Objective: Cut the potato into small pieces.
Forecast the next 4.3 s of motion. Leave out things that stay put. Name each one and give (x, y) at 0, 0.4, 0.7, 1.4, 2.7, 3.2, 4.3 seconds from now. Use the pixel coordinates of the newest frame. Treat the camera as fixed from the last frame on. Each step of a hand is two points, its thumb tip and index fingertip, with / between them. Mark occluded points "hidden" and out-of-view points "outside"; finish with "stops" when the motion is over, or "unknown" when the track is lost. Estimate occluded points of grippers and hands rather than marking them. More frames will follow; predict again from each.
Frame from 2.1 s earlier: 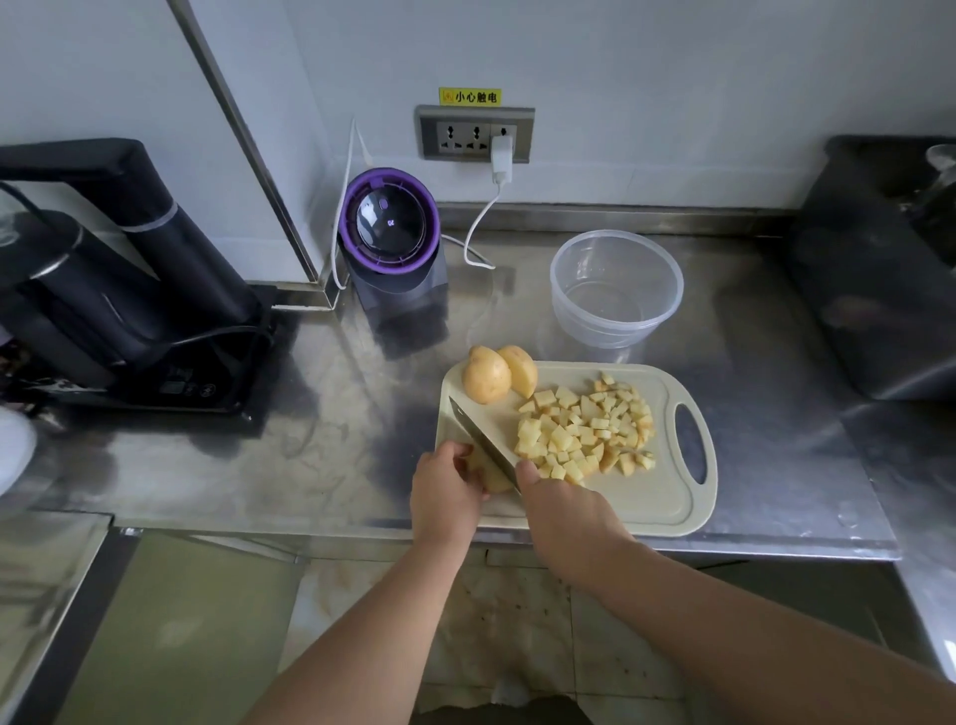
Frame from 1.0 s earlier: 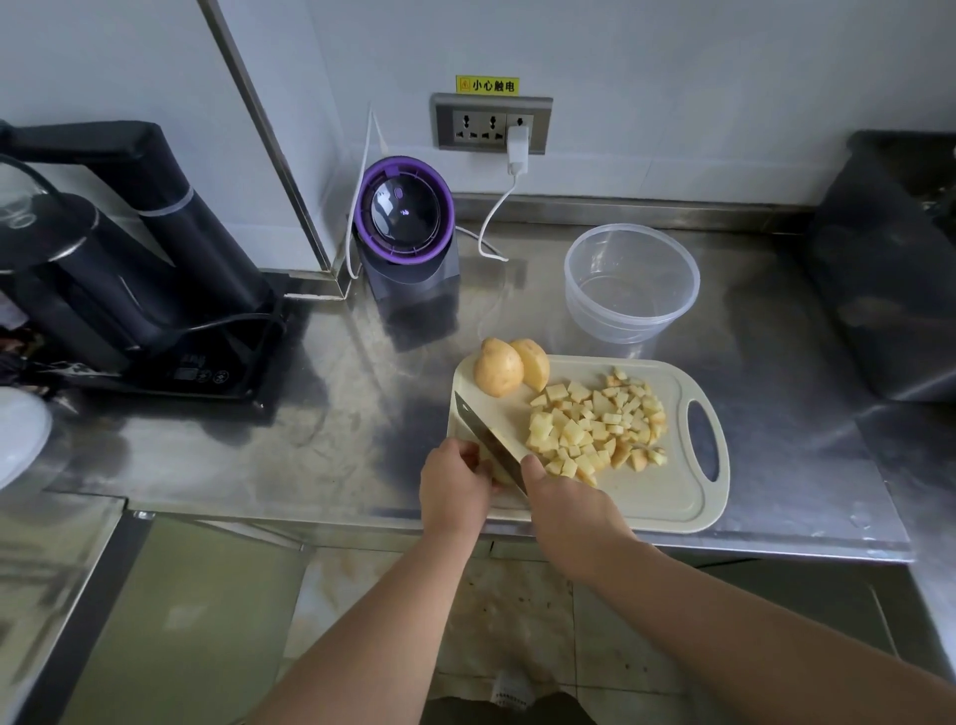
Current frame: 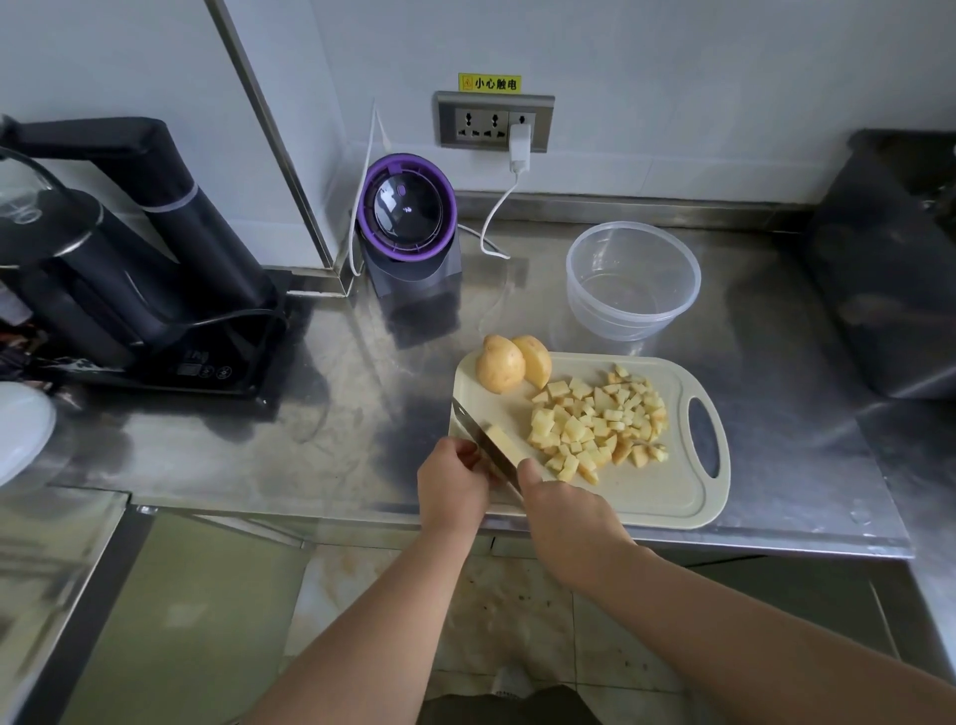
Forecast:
kitchen knife: (490, 448) (496, 435) (544, 394) (553, 429) (521, 448) (520, 459) (513, 460)
small potato piece: (490, 463) (492, 463) (506, 456) (508, 455) (510, 471) (503, 467) (495, 471)
left hand: (477, 461)/(478, 450) (471, 460)/(478, 460) (480, 449)/(503, 414) (512, 470)/(490, 433) (502, 495)/(498, 488) (483, 508)/(492, 491) (460, 515)/(478, 495)
right hand: (554, 513)/(525, 471) (558, 504)/(533, 468) (597, 451)/(578, 419) (609, 486)/(588, 447) (575, 502)/(547, 454) (593, 513)/(554, 468) (588, 510)/(548, 467)

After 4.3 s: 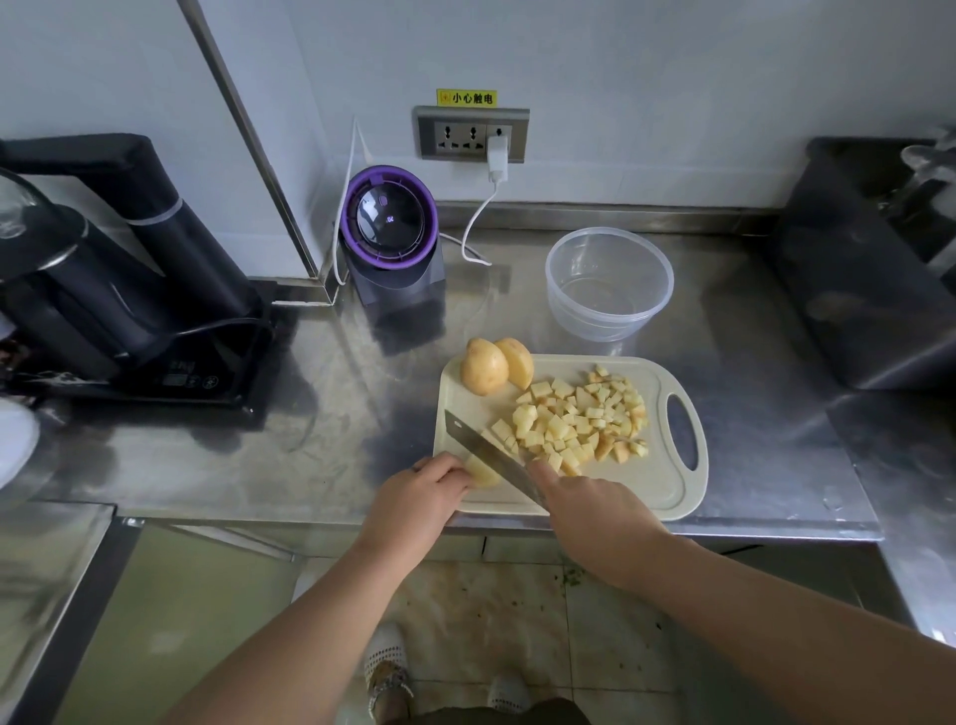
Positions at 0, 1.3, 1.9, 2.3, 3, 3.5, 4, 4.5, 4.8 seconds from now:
kitchen knife: (497, 459) (514, 459) (595, 409) (563, 436) (533, 463) (535, 446) (526, 423) (541, 451) (564, 426)
small potato piece: (481, 471) (477, 468) (515, 447) hidden hidden hidden hidden hidden hidden
large potato half: (484, 366) (484, 366) (484, 366) (485, 366) (450, 365) (463, 477) (480, 490) stops
pile of diced potato: (578, 420) (578, 420) (578, 420) (578, 420) (572, 406) (567, 399) (563, 386) stops
left hand: (448, 516)/(465, 495) (475, 476)/(474, 440) (515, 453)/(509, 401) (477, 369)/(458, 321) (449, 360)/(432, 360) (458, 443)/(460, 456) (481, 456)/(473, 472) stops
right hand: (571, 504)/(532, 464) (561, 505)/(539, 461) (631, 440)/(624, 425) (609, 457)/(592, 437) (584, 456)/(567, 445) (577, 438)/(576, 439) (572, 415)/(573, 419) (589, 456)/(587, 452) (609, 414)/(602, 412)

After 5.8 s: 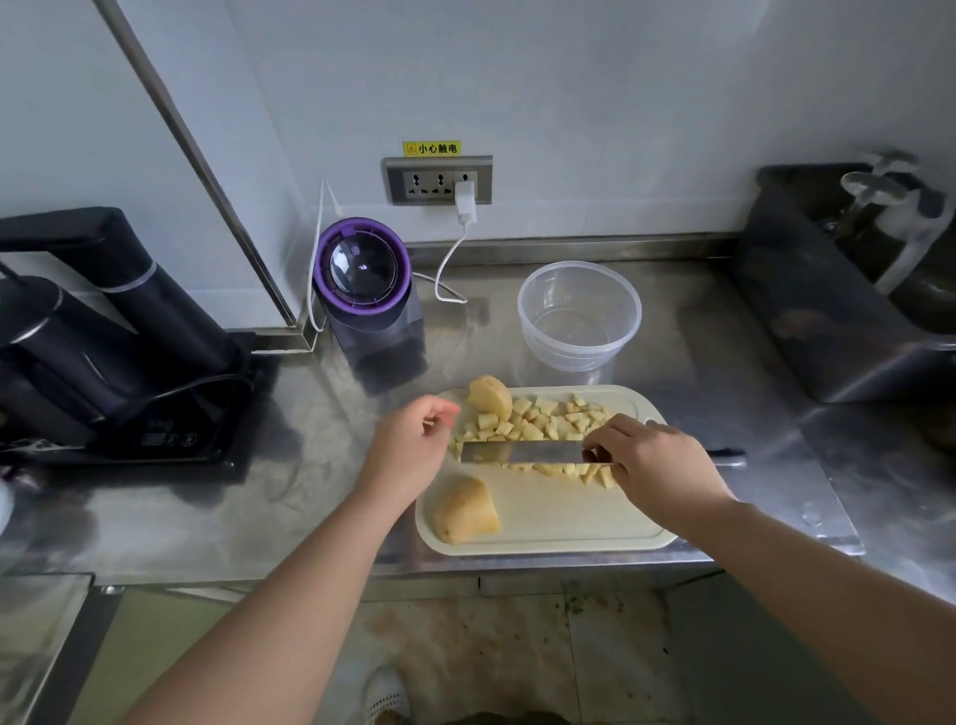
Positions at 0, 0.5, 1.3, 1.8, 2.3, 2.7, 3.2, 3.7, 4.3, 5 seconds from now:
kitchen knife: (533, 451) (523, 465) (505, 469) (503, 478) (504, 483) (492, 484) (494, 467) (494, 482) (499, 477) (491, 484)
left hand: (442, 417)/(462, 409) (477, 509)/(456, 466) (470, 494)/(451, 465) (477, 489)/(465, 479) (475, 488)/(465, 483) (470, 487)/(458, 479) (471, 485)/(458, 477) (470, 488)/(462, 485) stops
right hand: (614, 467)/(592, 453) (572, 489)/(561, 470) (564, 501)/(540, 463) (571, 514)/(544, 480) (574, 528)/(541, 487) (561, 527)/(526, 494) (567, 512)/(538, 479) (567, 531)/(537, 494) (564, 527)/(540, 492) (562, 533)/(527, 495)

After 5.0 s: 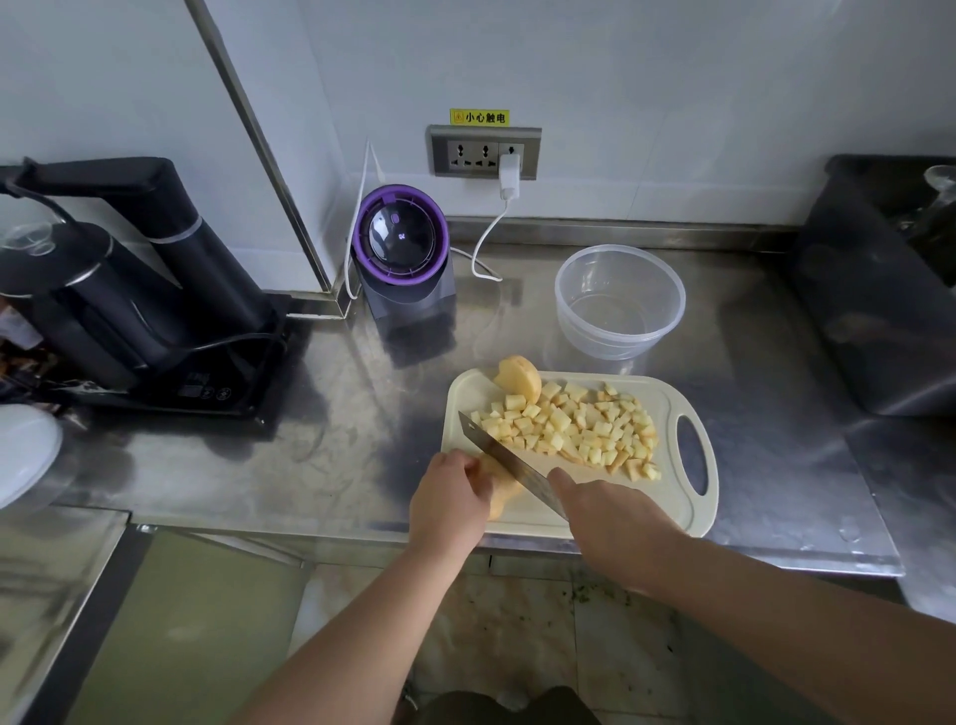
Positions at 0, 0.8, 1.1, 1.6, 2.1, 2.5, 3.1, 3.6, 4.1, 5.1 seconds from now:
kitchen knife: (515, 465) (517, 460) (519, 464) (503, 462) (508, 451) (511, 454) (500, 465) (507, 445) (507, 466) (501, 448)
right hand: (584, 521)/(551, 479) (584, 511)/(559, 475) (586, 517)/(560, 479) (565, 517)/(536, 480) (572, 499)/(547, 466) (580, 509)/(554, 470) (564, 518)/(535, 480) (573, 497)/(550, 466) (577, 521)/(549, 481) (569, 496)/(543, 466)

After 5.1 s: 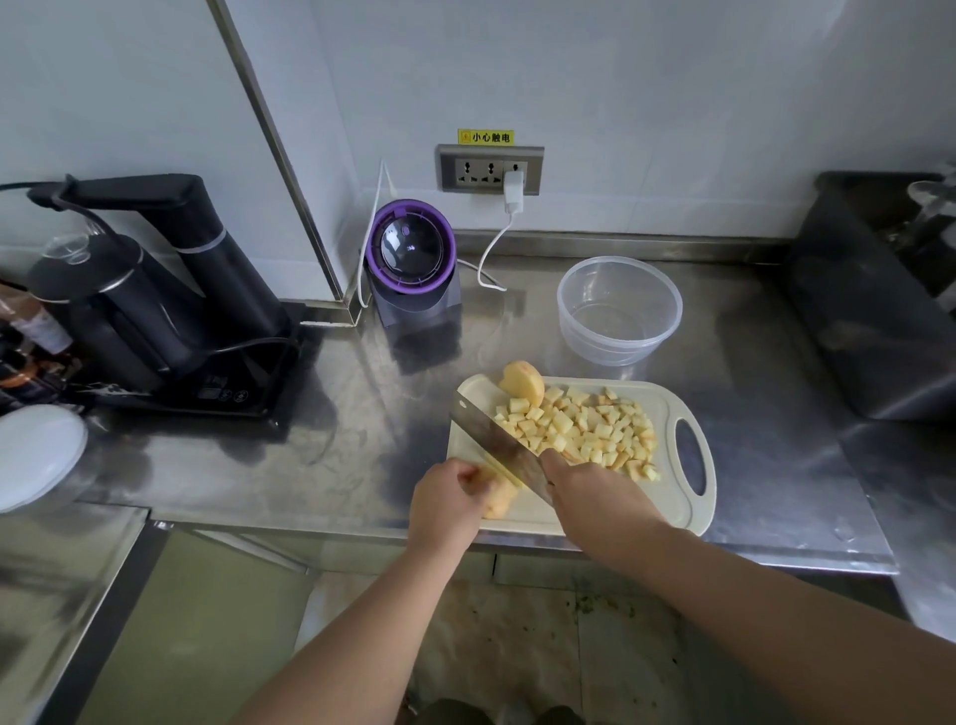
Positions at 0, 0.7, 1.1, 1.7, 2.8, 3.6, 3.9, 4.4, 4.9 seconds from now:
kitchen knife: (505, 447) (501, 467) (502, 461) (508, 466) (513, 464) (542, 469) (544, 474) (531, 476) (534, 473)
stack of potato slices: (517, 454) (517, 454) hidden hidden hidden (529, 464) (531, 461) (516, 443) (543, 454)
left hand: (492, 476)/(484, 471) (491, 478)/(482, 477) (489, 476)/(481, 473) (488, 485)/(478, 476) (487, 480)/(481, 473) (520, 442)/(533, 465) (524, 470)/(541, 470) (510, 414)/(528, 409) (536, 457)/(545, 459)
right hand: (570, 493)/(545, 464) (567, 517)/(537, 478) (549, 500)/(537, 474) (567, 508)/(549, 480) (553, 485)/(550, 482) (614, 490)/(571, 459) (629, 494)/(581, 467) (629, 488)/(581, 463) (623, 482)/(576, 457)

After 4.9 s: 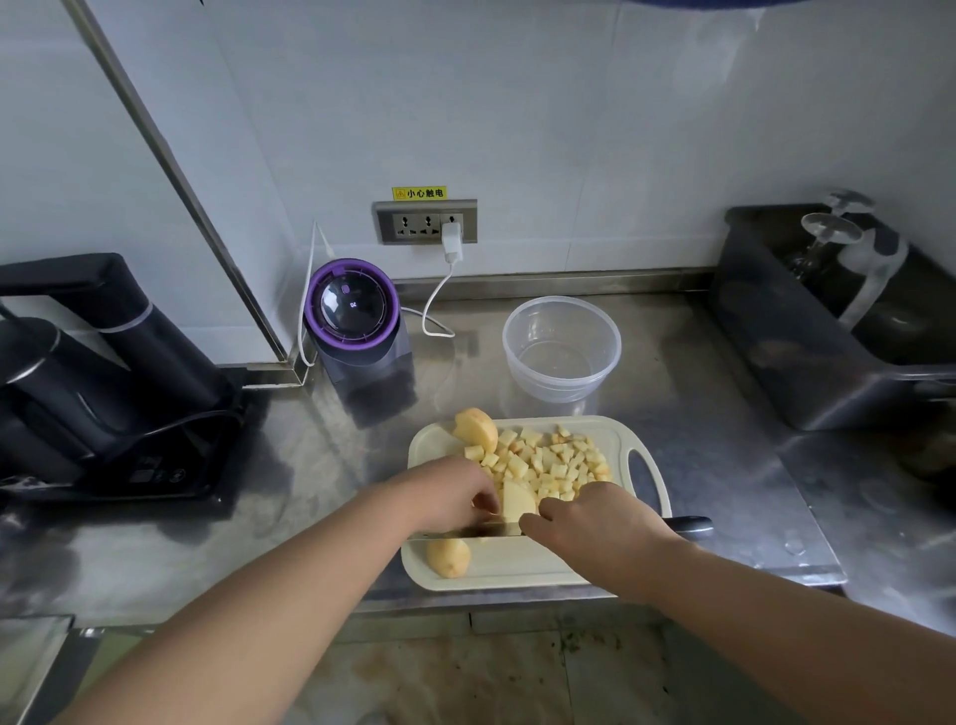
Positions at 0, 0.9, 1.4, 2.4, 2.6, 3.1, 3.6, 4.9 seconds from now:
kitchen knife: (490, 528) (589, 421) (576, 427) (550, 450) (545, 451) (534, 456) (528, 457) (477, 517)
large potato half: (448, 556) (448, 556) (448, 556) (448, 556) (448, 556) (448, 556) (448, 556) (462, 534)
stack of potato slices: (499, 504) (518, 511) (485, 510) (479, 517) (447, 476) (439, 436) (439, 440) (430, 446)
left hand: (492, 509)/(502, 509) (519, 491)/(526, 458) (487, 489)/(485, 482) (482, 534)/(485, 493) (452, 492)/(442, 464) (444, 445)/(429, 407) (441, 444)/(420, 402) (464, 519)/(450, 531)
right hand: (578, 526)/(530, 506) (642, 446)/(644, 459) (623, 453)/(620, 454) (600, 477)/(597, 478) (593, 477)/(587, 475) (583, 481)/(581, 484) (573, 481)/(569, 477) (548, 563)/(516, 525)

